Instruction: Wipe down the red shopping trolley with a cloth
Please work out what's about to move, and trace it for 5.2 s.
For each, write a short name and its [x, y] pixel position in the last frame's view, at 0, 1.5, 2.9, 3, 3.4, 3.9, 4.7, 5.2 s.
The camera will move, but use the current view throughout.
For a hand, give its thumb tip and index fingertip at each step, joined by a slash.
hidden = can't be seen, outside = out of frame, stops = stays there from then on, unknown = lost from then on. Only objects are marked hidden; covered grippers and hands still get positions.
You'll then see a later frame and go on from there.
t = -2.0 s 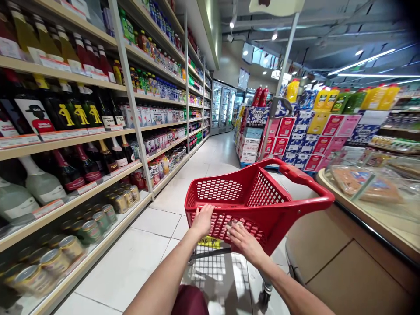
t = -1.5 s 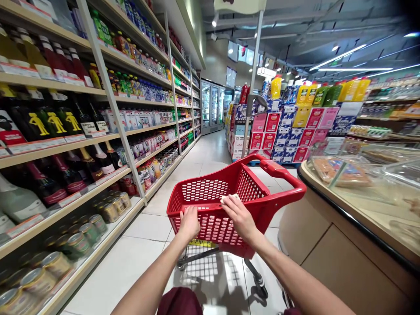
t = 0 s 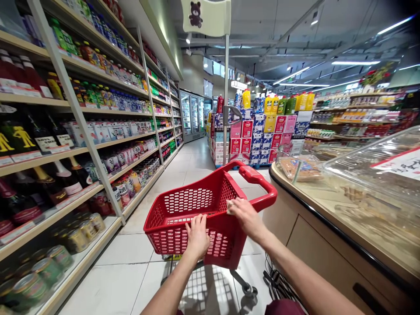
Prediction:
red shopping trolley: [205, 219] [211, 254] [220, 262] [224, 261] [219, 263] [217, 261] [214, 264] [215, 270]
small off-white cloth: [232, 207] [260, 264] [237, 250] [211, 252] [186, 254] [138, 262] [159, 255] [179, 252]
left hand: [203, 235]/[205, 215] [212, 268]/[214, 243] [229, 252]/[233, 240] [207, 263]/[215, 250] [173, 268]/[184, 252] [145, 276]/[155, 252] [161, 270]/[172, 247] [176, 268]/[185, 247]
right hand: [241, 207]/[233, 203] [258, 266]/[250, 256] [251, 246]/[245, 235] [250, 249]/[246, 239] [242, 255]/[237, 242] [244, 253]/[238, 244] [246, 256]/[238, 243] [236, 279]/[226, 259]

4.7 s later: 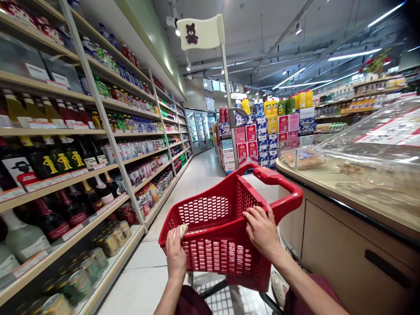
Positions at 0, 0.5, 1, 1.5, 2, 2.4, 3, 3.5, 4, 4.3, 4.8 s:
red shopping trolley: [224, 229] [225, 231] [225, 230] [228, 225] [230, 222] stops
small off-white cloth: [182, 230] [197, 226] [222, 221] [238, 216] [233, 215] [238, 215] [188, 224] [211, 219] [256, 202] [254, 200] [248, 205]
left hand: [185, 242]/[192, 224] [196, 238]/[201, 221] [214, 231]/[219, 216] [225, 228]/[231, 213] [221, 229]/[229, 214] [224, 226]/[232, 212] [189, 235]/[195, 218] [208, 230]/[206, 214] [219, 223]/[220, 215] [216, 235]/[214, 221] [218, 240]/[216, 220]
right hand: [250, 221]/[242, 213] [242, 237]/[232, 222] [244, 233]/[234, 217] [254, 228]/[242, 214] [258, 223]/[246, 212] [258, 219]/[248, 211] [257, 218]/[249, 216] [249, 221]/[242, 209] [261, 212]/[258, 201] [253, 214]/[245, 206] [259, 216]/[248, 207]

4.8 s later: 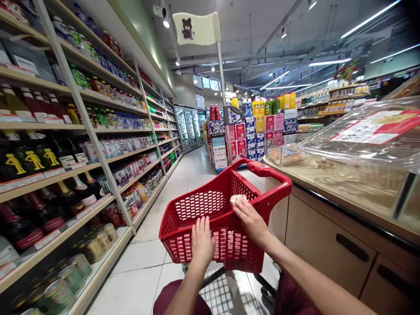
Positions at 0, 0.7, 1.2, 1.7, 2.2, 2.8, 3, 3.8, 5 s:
red shopping trolley: [222, 217] [224, 217] [225, 219] [226, 219] [226, 219] [227, 221] stops
small off-white cloth: [238, 200] [275, 189] [264, 219] [265, 215] [261, 205] [236, 231] [228, 213] [191, 227] [223, 213]
left hand: [210, 237]/[207, 218] [211, 238]/[209, 218] [211, 242]/[210, 219] [211, 243]/[210, 220] [212, 244]/[210, 220] [207, 246]/[207, 223] [199, 246]/[197, 225] [165, 258]/[171, 236] [179, 255]/[182, 230]
right hand: [248, 210]/[238, 203] [277, 209]/[272, 201] [270, 226]/[262, 220] [273, 216]/[268, 208] [264, 220]/[257, 212] [241, 235]/[232, 230] [235, 233]/[226, 227] [197, 246]/[189, 240] [223, 217]/[218, 215]

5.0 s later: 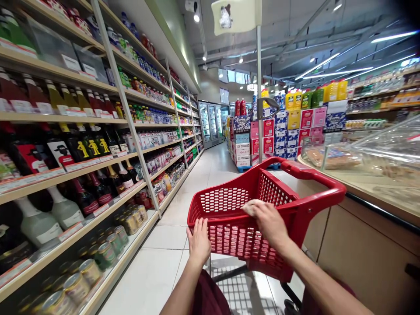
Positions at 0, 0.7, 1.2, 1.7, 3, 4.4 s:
small off-white cloth: [251, 208] [254, 206] [277, 201] [311, 187] [266, 205] [241, 212]
left hand: [204, 240]/[207, 218] [225, 243]/[228, 216] [226, 243]/[229, 216] [228, 241]/[229, 216] [230, 244]/[229, 216] [230, 244]/[228, 217]
right hand: [251, 212]/[245, 209] [267, 212]/[256, 207] [285, 205]/[275, 199] [306, 197]/[299, 189] [271, 209]/[264, 201] [249, 219]/[240, 211]

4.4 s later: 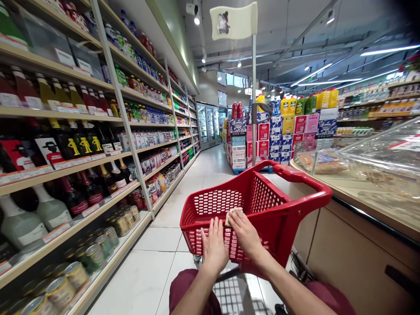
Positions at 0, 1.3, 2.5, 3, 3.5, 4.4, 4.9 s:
small off-white cloth: [233, 215] [283, 197] [275, 234] [251, 232] [232, 214] [203, 238] [191, 255]
left hand: [221, 247]/[221, 220] [222, 245]/[222, 218] [223, 246]/[223, 219] [223, 246]/[222, 220] [215, 241]/[218, 221] [182, 242]/[188, 225] [178, 246]/[183, 221]
right hand: [240, 222]/[232, 214] [292, 202]/[286, 196] [280, 233]/[275, 231] [254, 232]/[248, 230] [236, 228]/[230, 226] [204, 241]/[201, 242] [190, 247]/[188, 251]

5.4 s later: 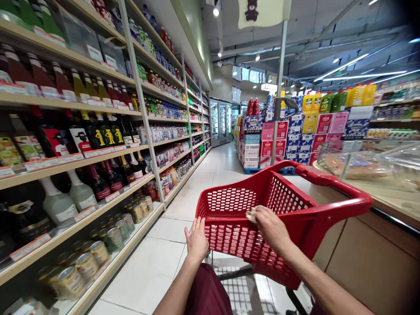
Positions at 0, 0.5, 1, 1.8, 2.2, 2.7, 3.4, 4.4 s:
red shopping trolley: [268, 223] [266, 219] [265, 218] [256, 217] [245, 213] [248, 211] [261, 209] [267, 207]
small off-white cloth: [253, 215] [284, 205] [328, 191] [313, 185] [245, 211] [258, 212] [273, 235] [269, 225]
left hand: [202, 238]/[207, 218] [223, 237]/[225, 216] [236, 237]/[237, 215] [223, 232]/[225, 215] [228, 243]/[224, 220] [246, 253]/[244, 228] [253, 244]/[253, 231] [273, 244]/[277, 231]
right hand: [247, 218]/[243, 216] [273, 211]/[268, 208] [314, 200]/[309, 196] [313, 190]/[308, 184] [252, 211]/[246, 210] [260, 214]/[256, 216] [276, 240]/[270, 238] [275, 229]/[271, 220]

